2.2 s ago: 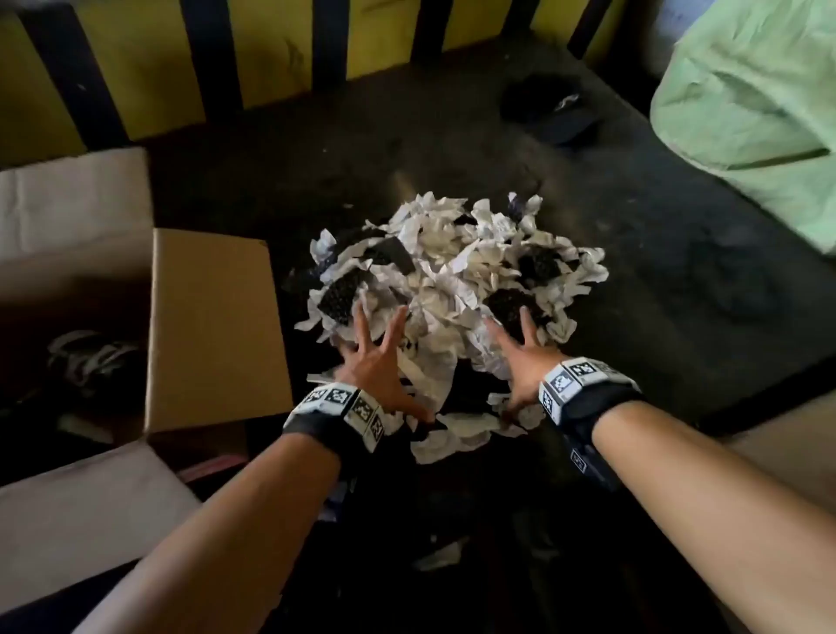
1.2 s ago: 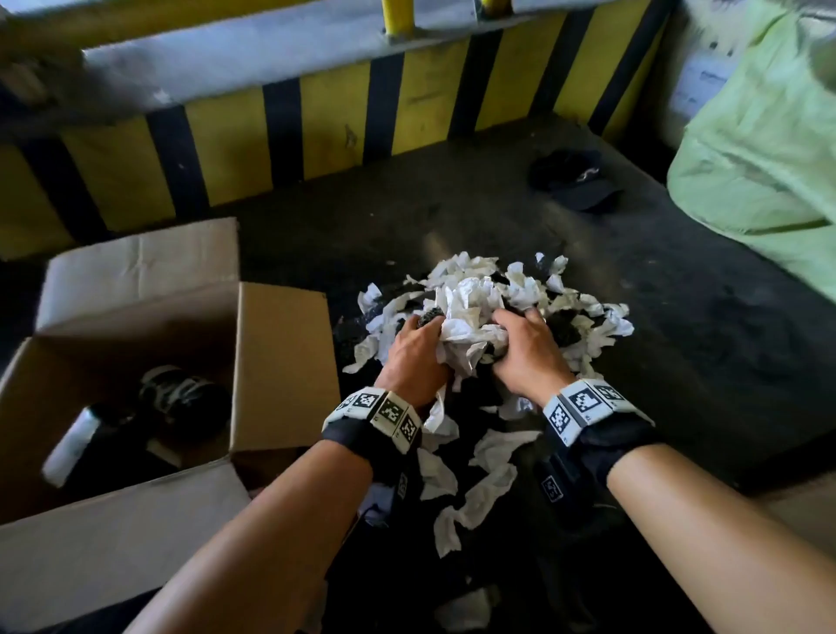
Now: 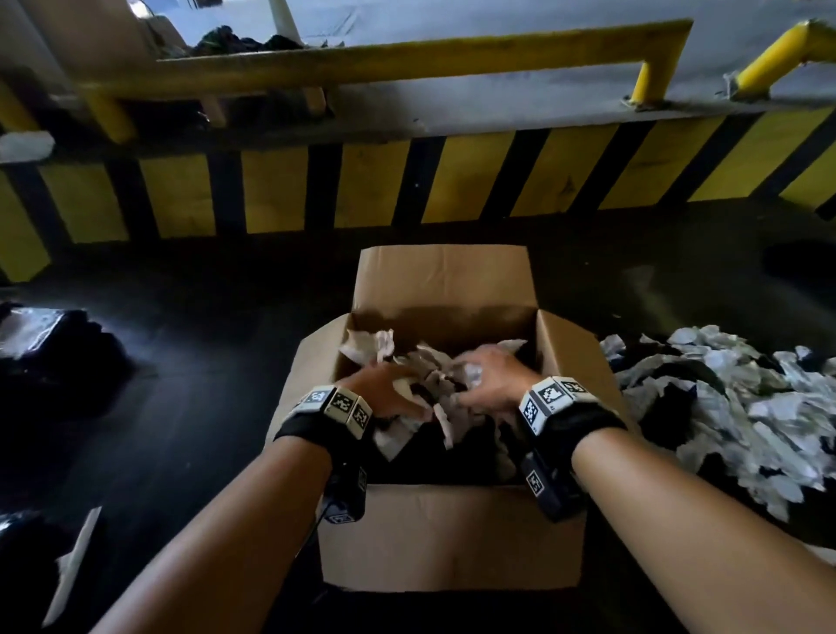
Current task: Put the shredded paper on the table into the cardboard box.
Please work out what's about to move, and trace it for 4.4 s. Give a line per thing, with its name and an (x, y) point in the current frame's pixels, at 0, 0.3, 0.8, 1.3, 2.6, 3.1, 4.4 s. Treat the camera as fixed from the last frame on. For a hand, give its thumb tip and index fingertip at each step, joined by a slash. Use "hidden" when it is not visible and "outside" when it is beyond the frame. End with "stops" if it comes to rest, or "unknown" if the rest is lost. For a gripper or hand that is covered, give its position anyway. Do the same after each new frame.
bunch of shredded paper: (434, 390) (429, 385) (436, 399) (503, 401) (503, 401) (503, 401) hidden
bunch of shredded paper: hidden hidden hidden hidden (702, 412) (720, 335) (437, 417)
left hand: (428, 422)/(419, 377) (411, 374)/(394, 320) (411, 405)/(395, 362) (560, 358)/(535, 326) (701, 400)/(711, 377) (719, 322)/(729, 279) (402, 394)/(397, 359)
right hand: (457, 405)/(455, 374) (446, 389)/(448, 374) (463, 415)/(468, 395) (618, 354)/(605, 341) (779, 418)/(754, 387) (811, 327)/(793, 308) (456, 400)/(461, 398)

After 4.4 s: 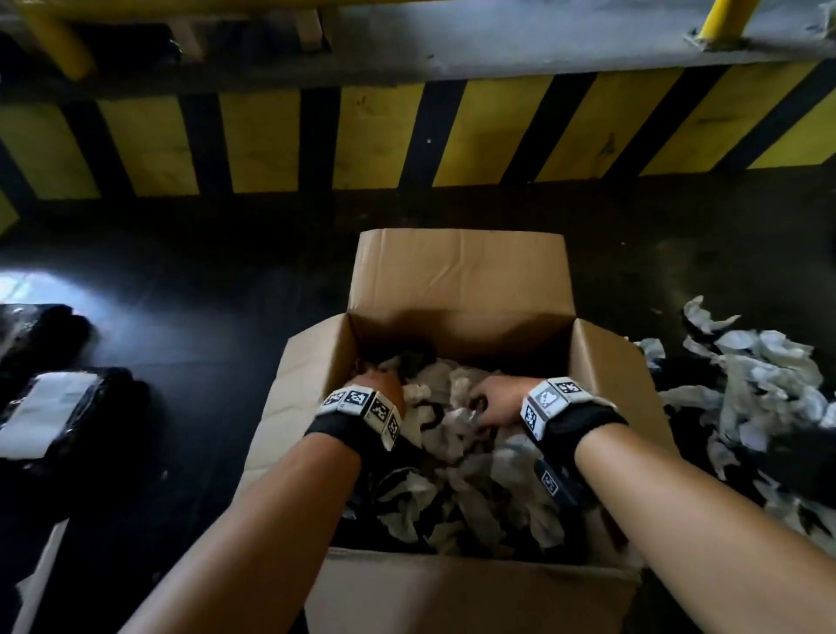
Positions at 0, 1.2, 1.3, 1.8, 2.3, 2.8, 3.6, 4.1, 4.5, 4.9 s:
bunch of shredded paper: (444, 425) (449, 428) (454, 431) (405, 395) (405, 395) (405, 395) (405, 395) hidden hidden hidden
bunch of shredded paper: hidden hidden hidden hidden outside (795, 411) outside (542, 334) (443, 419) (451, 400)
left hand: (406, 414)/(401, 367) (417, 409)/(396, 388) (412, 433)/(389, 415) (671, 379)/(633, 338) outside (769, 461)/(778, 390) outside (522, 396)/(513, 312) (435, 413)/(424, 367) (435, 427)/(427, 402)
right hand: (471, 426)/(475, 420) (488, 445)/(494, 441) (494, 447)/(504, 439) (752, 404)/(734, 350) outside (805, 452)/(800, 399) outside (535, 405)/(539, 343) (489, 402)/(487, 368) (481, 436)/(487, 418)

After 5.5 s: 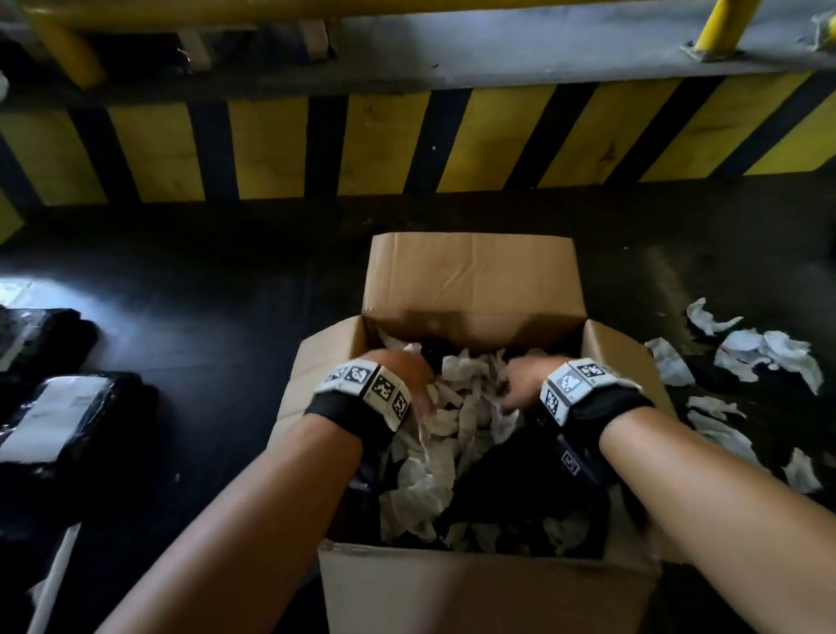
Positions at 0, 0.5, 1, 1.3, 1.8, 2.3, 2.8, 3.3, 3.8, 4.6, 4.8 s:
bunch of shredded paper: (460, 418) (463, 425) (476, 432) (526, 438) stops
bunch of shredded paper: hidden hidden hidden hidden outside (831, 546) outside outside outside outside outside
left hand: (433, 414)/(426, 384) (428, 468)/(414, 432) (466, 451)/(438, 421) (638, 431)/(613, 404) outside/(828, 549) (806, 609)/(758, 494) outside/(774, 389) outside outside outside outside
right hand: (492, 409)/(505, 399) (518, 471)/(504, 407) (516, 453)/(513, 444) (703, 438)/(680, 382) outside outside outside outside outside outside outside

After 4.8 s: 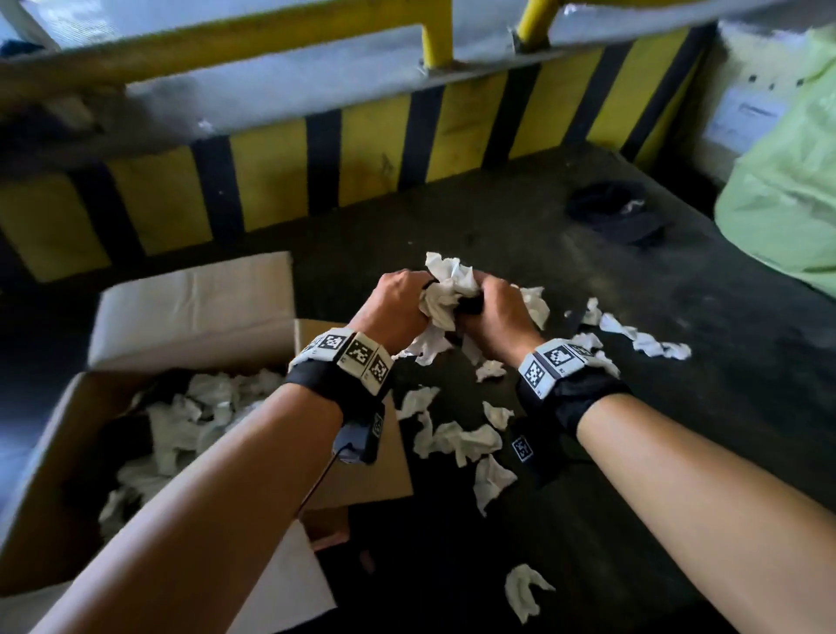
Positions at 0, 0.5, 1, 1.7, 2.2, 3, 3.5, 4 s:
bunch of shredded paper: (444, 303) (176, 440) (176, 466) (213, 467) hidden hidden hidden hidden
bunch of shredded paper: (509, 302) (509, 302) (509, 302) (509, 302) (509, 302) (538, 314) (537, 324) (489, 256)
left hand: (427, 304)/(426, 305) (169, 449)/(167, 412) (159, 481)/(154, 459) (207, 386)/(196, 378) (475, 351)/(456, 273) (517, 322)/(514, 299) (503, 325)/(518, 306) (455, 274)/(467, 250)
right hand: (449, 311)/(449, 289) (177, 459)/(206, 399) (204, 494)/(233, 472) (261, 393)/(263, 376) (545, 377)/(578, 298) (548, 333)/(569, 317) (561, 339)/(558, 325) (518, 266)/(514, 249)

